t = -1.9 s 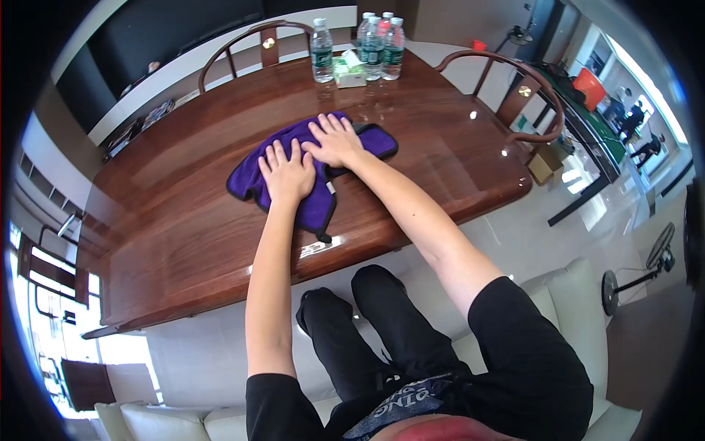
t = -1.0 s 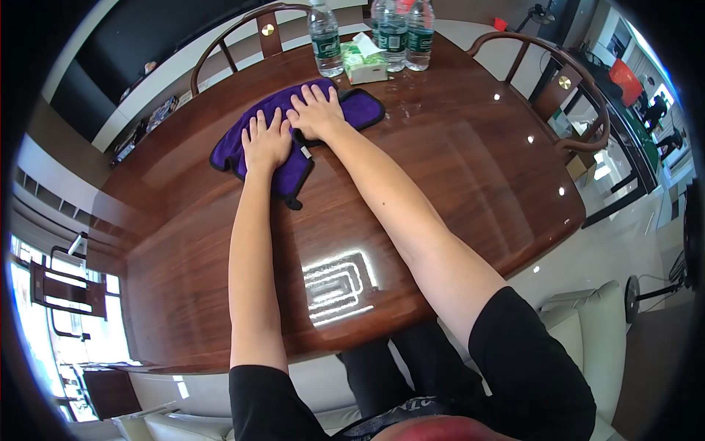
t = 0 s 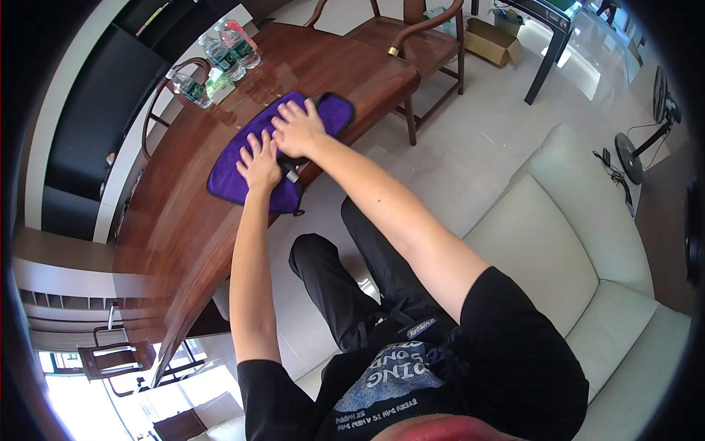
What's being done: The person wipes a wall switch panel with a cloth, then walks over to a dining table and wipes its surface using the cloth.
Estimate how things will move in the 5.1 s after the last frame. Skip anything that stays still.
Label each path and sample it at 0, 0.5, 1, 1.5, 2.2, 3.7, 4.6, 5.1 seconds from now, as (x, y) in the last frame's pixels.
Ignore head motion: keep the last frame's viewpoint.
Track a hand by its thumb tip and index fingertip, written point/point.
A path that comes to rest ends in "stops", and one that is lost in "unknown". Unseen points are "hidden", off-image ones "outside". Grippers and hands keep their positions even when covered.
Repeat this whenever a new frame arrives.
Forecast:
purple cleaning cloth: (275, 149) (325, 70) (305, 53) (295, 44) (279, 38) (266, 37) (297, 65) (195, 153)
left hand: (275, 148)/(264, 130) (323, 60)/(317, 50) (315, 45)/(307, 39) (299, 39)/(289, 38) (283, 34)/(270, 37) (280, 28)/(266, 35) (317, 69)/(298, 73) (201, 162)/(190, 162)

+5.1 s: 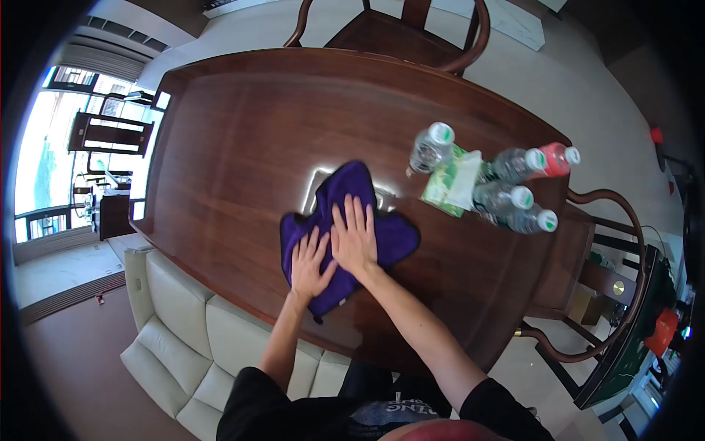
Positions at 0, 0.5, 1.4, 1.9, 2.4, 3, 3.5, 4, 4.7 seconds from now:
purple cleaning cloth: (342, 234) (335, 107) (340, 89) (340, 78) (327, 93) (377, 312) (412, 353) (446, 352) hidden
left hand: (337, 262)/(328, 234) (328, 117)/(329, 92) (329, 67)/(331, 49) (324, 52)/(328, 43) (315, 88)/(313, 73) (370, 337)/(368, 313) (395, 356)/(394, 325) (446, 379)/(436, 358) unknown
right hand: (335, 228)/(339, 204) (341, 88)/(355, 73) (346, 48)/(361, 48) (347, 45)/(357, 53) (329, 83)/(343, 66) (386, 329)/(401, 307) (459, 406)/(468, 392) outside outside

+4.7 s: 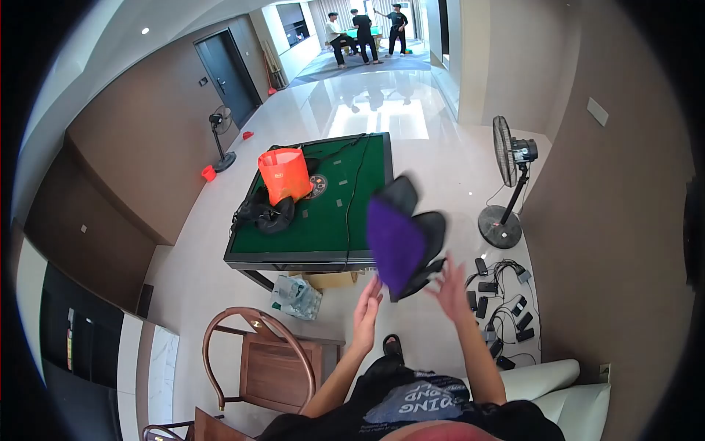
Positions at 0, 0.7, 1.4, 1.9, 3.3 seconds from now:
purple cleaning cloth: (402, 237) (402, 223) (377, 137) (374, 131) (329, 98)
left hand: (369, 297)/(375, 281) (383, 203)/(377, 201) (381, 207)/(371, 201) (367, 131)/(355, 129) (288, 114)/(286, 118)
right hand: (460, 266)/(444, 257) (395, 218)/(400, 220) (378, 135)/(375, 127) (377, 126)/(374, 130) (325, 98)/(331, 98)

